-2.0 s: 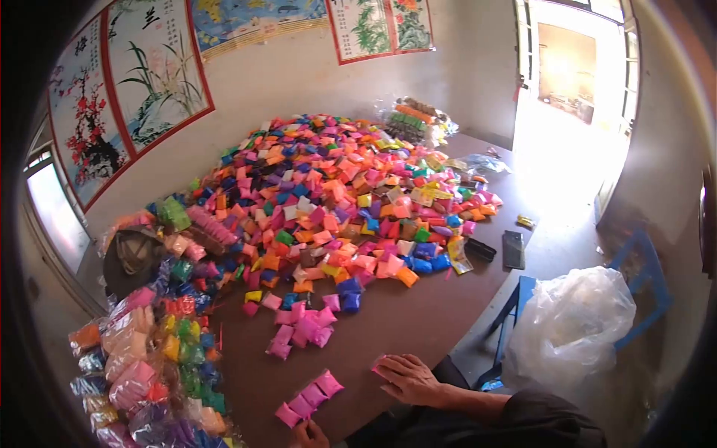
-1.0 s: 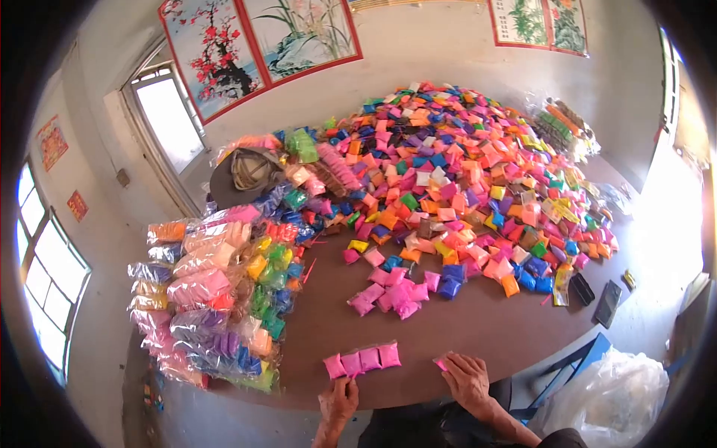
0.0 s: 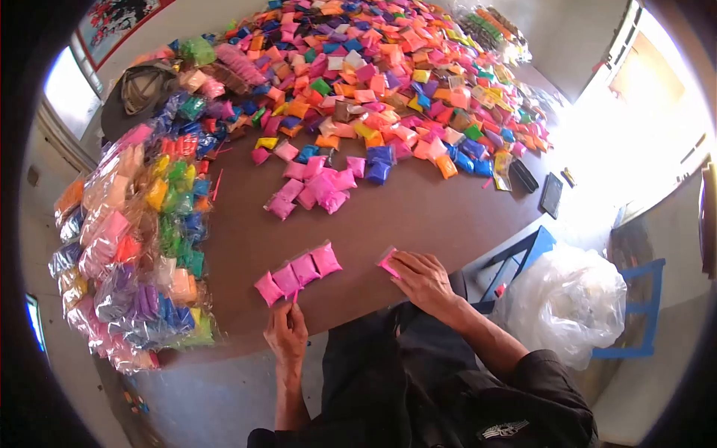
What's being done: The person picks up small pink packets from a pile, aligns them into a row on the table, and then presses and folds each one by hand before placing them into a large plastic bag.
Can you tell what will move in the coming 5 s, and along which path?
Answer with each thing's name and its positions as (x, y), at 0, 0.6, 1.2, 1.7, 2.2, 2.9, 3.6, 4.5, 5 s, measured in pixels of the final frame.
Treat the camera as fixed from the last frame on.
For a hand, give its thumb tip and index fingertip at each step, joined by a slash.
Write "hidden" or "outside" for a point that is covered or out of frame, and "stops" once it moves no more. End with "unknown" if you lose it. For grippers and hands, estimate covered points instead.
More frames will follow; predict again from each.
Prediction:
thin pink stick: (296, 297) (384, 270) (390, 259) (394, 249) (396, 257) hidden hidden hidden (371, 265)
left hand: (294, 306)/(292, 305) (380, 274)/(376, 273) (388, 257)/(381, 260) (390, 253)/(381, 258) (395, 265)/(387, 268) (389, 272)/(384, 277) (384, 274)/(379, 279) (377, 274)/(370, 279) (371, 275)/(366, 279)
right hand: (395, 280)/(391, 262) (403, 285)/(395, 268) (403, 286)/(396, 271) (404, 286)/(399, 269) (403, 285)/(405, 271) (406, 286)/(405, 274) (399, 289)/(401, 273) (398, 278)/(403, 268) (397, 277)/(401, 266)

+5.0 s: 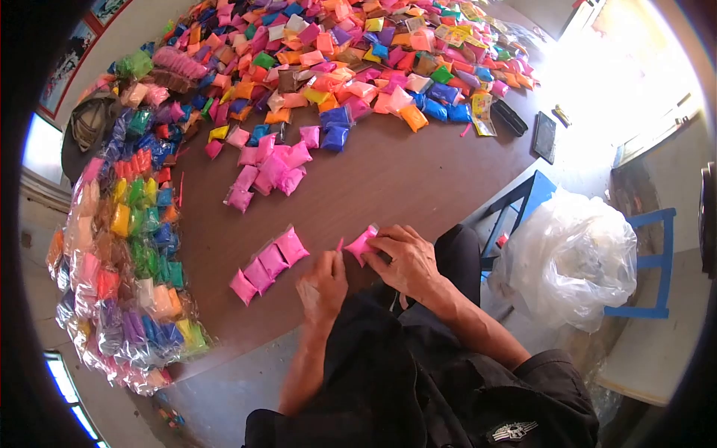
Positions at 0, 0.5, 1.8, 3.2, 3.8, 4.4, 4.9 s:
small pink packet: (362, 244) (355, 240) (307, 231) stops
small pink packet: (276, 169) (276, 169) (276, 169) (386, 233) (375, 243) (379, 245) (382, 246)
thin pink stick: (339, 245) (304, 276) (277, 285) (277, 285) (277, 285) (311, 281) hidden
left hand: (341, 257)/(337, 261) (302, 285)/(302, 288) (278, 291)/(276, 297) (277, 294)/(276, 296) (278, 292)/(276, 295) (309, 289)/(306, 288) (370, 251)/(367, 252)
right hand: (368, 256)/(371, 243) (363, 262)/(357, 238) (311, 191)/(304, 178) (406, 228)/(397, 223) (378, 260)/(369, 237) (384, 261)/(380, 246) (388, 264)/(382, 246)

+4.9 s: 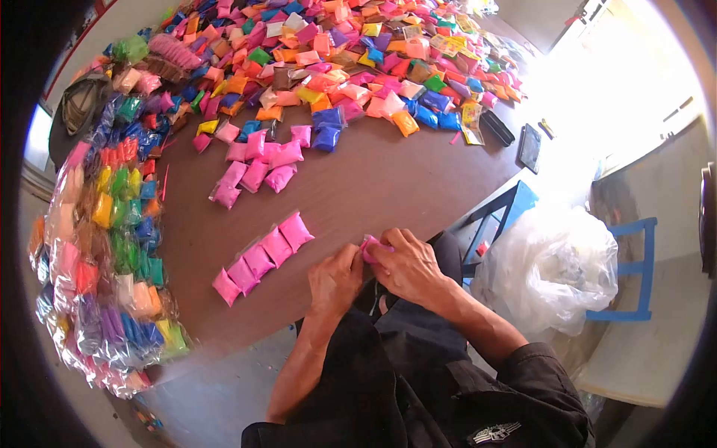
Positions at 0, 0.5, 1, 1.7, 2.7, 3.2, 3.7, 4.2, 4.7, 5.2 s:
small pink packet: (371, 249) (373, 245) (370, 249) (368, 246) (381, 238) (378, 236) (381, 234) (383, 231) (373, 225) (314, 218)
thin pink stick: hidden hidden hidden hidden hidden hidden (361, 224) (360, 229) (339, 257) hidden
left hand: (360, 253)/(356, 254) (364, 242)/(357, 248) (354, 257)/(347, 260) (349, 254)/(344, 257) (376, 238)/(368, 243) (370, 240)/(362, 245) (358, 233)/(352, 240) (359, 237)/(352, 245) (334, 266)/(331, 272) (233, 296)/(229, 295)
right hand: (377, 267)/(371, 248) (372, 267)/(376, 254) (371, 263)/(377, 253) (369, 262)/(374, 246) (380, 262)/(382, 249) (379, 259)/(385, 245) (384, 257)/(386, 245) (382, 252)/(385, 243) (380, 242)/(378, 233) (322, 236)/(314, 215)

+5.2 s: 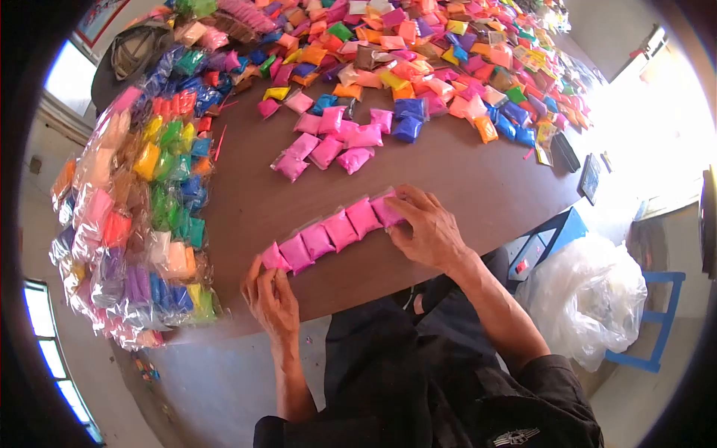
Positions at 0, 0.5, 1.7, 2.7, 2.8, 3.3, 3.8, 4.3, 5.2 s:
small pink packet: (274, 259) (258, 248) (228, 256) stops
small pink packet: (296, 253) (280, 246) (244, 251) stops
small pink packet: (317, 241) (317, 241) (263, 251) stops
small pink packet: (339, 230) (324, 237) (280, 250) (282, 250) (279, 244) (279, 253) stops
small pink packet: (363, 217) (344, 226) (293, 238) stops
small pink packet: (388, 208) (368, 214) (312, 228) stops
small pink packet: (354, 160) (354, 160) (354, 160) (354, 160) (354, 160) (354, 160) (349, 161) (377, 210) (379, 208)
small pink packet: (366, 136) (366, 136) (366, 136) (366, 136) (366, 136) (366, 136) (366, 136) (366, 136) (436, 218)
thin pink stick: hidden hidden hidden hidden (314, 253) (332, 269) stops
left hand: (283, 273)/(278, 272) (284, 261)/(281, 260) (285, 271)/(282, 268) (287, 270)/(283, 269) (305, 264)/(303, 263) (328, 278)/(325, 277) stops
right hand: (393, 229)/(388, 205) (359, 241)/(353, 218) (321, 254)/(313, 223) (332, 254)/(327, 227) (333, 253)/(326, 227) (362, 184)/(355, 164) (350, 176)/(350, 160) (392, 215)/(380, 200) (432, 229)/(438, 203)

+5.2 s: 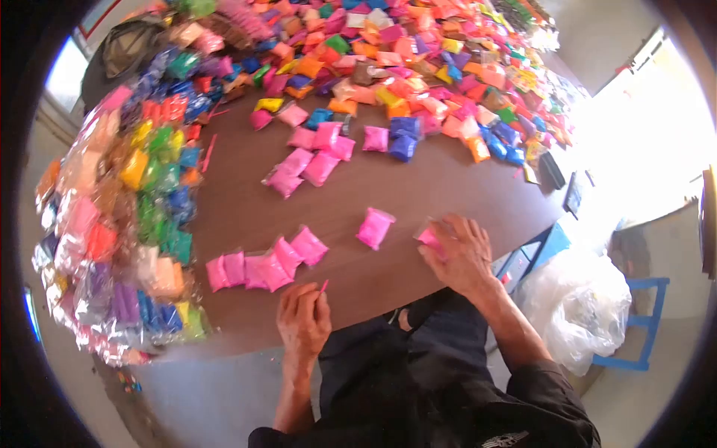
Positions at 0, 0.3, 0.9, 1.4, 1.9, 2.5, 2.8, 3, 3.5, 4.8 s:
small pink packet: (431, 237) (436, 219) (440, 219) (447, 250) (465, 263) (473, 257) (481, 256) (477, 258) (482, 256) (485, 264)
thin pink stick: (324, 287) (323, 286) (323, 287) (326, 288) (415, 263) (423, 250) (426, 244) (429, 241) hidden (423, 247)
left hand: (320, 295)/(317, 293) (319, 294)/(317, 294) (319, 295)/(316, 293) (324, 295)/(322, 295) (410, 269)/(406, 268) (415, 255)/(408, 258) (424, 253)/(416, 258) (423, 243)/(415, 249) (426, 251)/(419, 253) (422, 246)/(413, 251)
right hand: (428, 247)/(433, 222) (422, 268)/(423, 232) (417, 268)/(422, 230) (419, 279)/(421, 247) (426, 292)/(428, 267) (426, 290)/(429, 266) (426, 291)/(430, 266) (426, 291)/(429, 267) (426, 290)/(432, 267) (430, 291)/(435, 269)

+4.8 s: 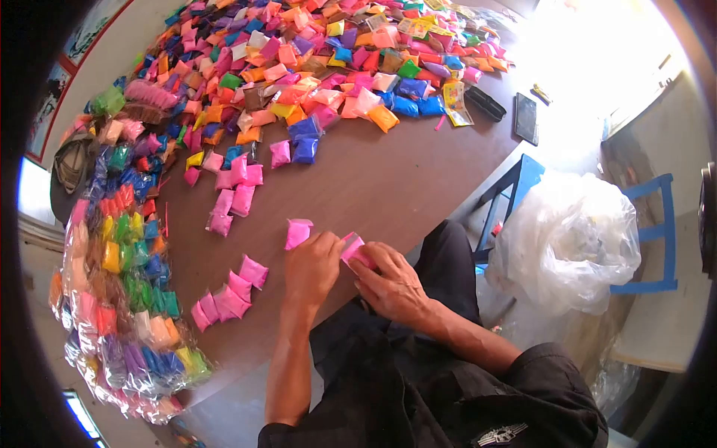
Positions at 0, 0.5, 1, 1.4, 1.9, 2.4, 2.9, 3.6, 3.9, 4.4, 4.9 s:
small pink packet: (354, 250) (357, 248) (359, 249) (354, 250) (353, 251) (355, 265) (356, 264) (354, 267) (353, 267) stops
thin pink stick: (343, 240) (351, 233) (344, 240) (338, 245) (331, 252) (345, 277) (346, 272) (341, 283) (328, 276) stops
left hand: (341, 240)/(335, 246) (347, 238)/(339, 243) (349, 251)/(342, 254) (337, 260)/(331, 268) (331, 258)/(324, 265) (342, 285)/(337, 291) (344, 276)/(339, 284) (340, 287)/(335, 296) (327, 284)/(321, 295) stops

